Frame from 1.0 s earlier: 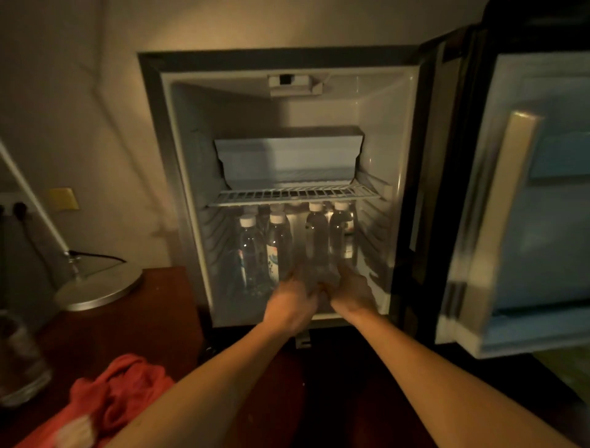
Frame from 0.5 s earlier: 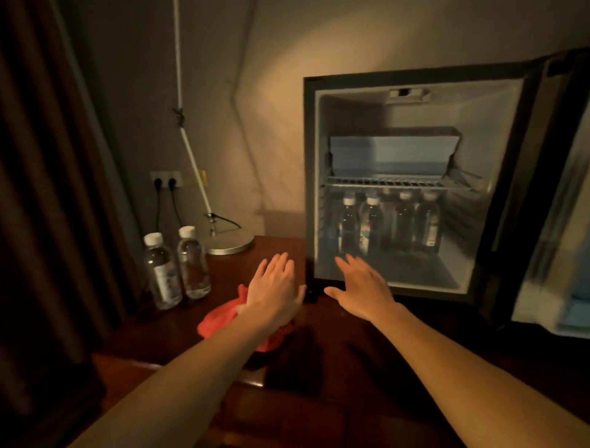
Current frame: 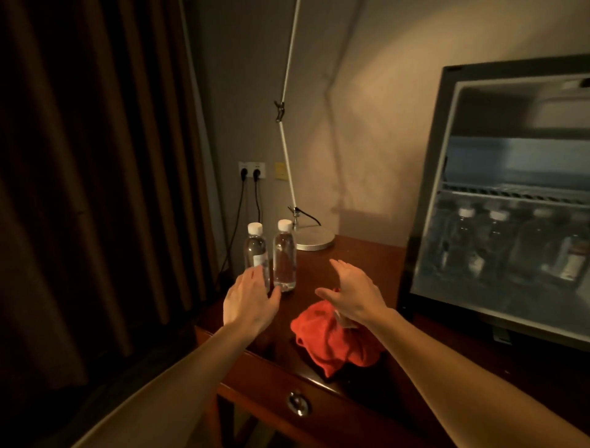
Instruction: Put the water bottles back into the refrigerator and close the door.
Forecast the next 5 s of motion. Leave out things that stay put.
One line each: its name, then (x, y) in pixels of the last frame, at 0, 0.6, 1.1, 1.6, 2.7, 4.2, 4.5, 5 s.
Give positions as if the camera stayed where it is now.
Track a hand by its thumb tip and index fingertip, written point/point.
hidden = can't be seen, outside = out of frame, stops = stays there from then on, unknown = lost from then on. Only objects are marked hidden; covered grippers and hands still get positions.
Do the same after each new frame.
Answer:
clear water bottle with white cap and label: (256, 256) (258, 259) (287, 256) (407, 260) (527, 263) (539, 253) stops
clear water bottle with white cap: (285, 257) (285, 257) (317, 253) (444, 268) (581, 273) (576, 259) (579, 263) (579, 263)
left hand: (280, 284)/(267, 272) (272, 273)/(252, 260) (301, 273)/(283, 260) (428, 286)/(405, 266) (549, 288)/(524, 263) (556, 277)/(531, 250) (560, 297)/(548, 275) outside
right hand: (316, 288)/(333, 256) (272, 268)/(286, 256) (304, 263)/(327, 260) (424, 282)/(449, 271) (559, 282)/(583, 278) (555, 279)/(575, 280) (587, 293)/(589, 285) outside

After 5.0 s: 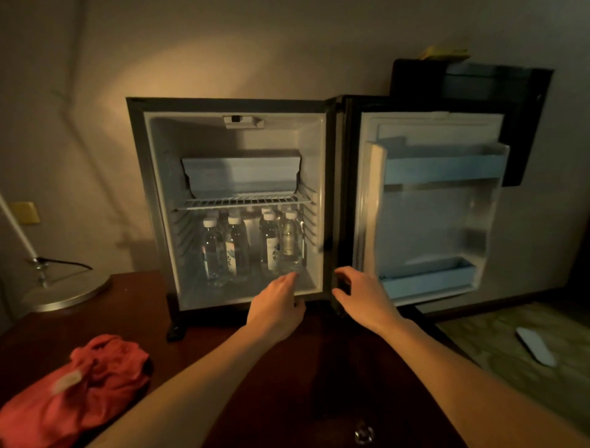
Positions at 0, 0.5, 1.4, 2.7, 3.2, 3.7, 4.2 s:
mini refrigerator door: (429, 205) (429, 205) (414, 206) (420, 238) (279, 232) (254, 218) (250, 216)
left hand: (303, 295)/(300, 266) (406, 298)/(403, 276) (433, 299)/(430, 281) (428, 420)/(399, 401) (219, 391)/(227, 373) (138, 395)/(135, 355) (150, 349)/(140, 317)
right hand: (333, 287)/(335, 266) (426, 311)/(427, 283) (453, 314)/(451, 275) outside/(498, 401) outside/(280, 390) (153, 436)/(198, 345) (144, 370)/(173, 303)

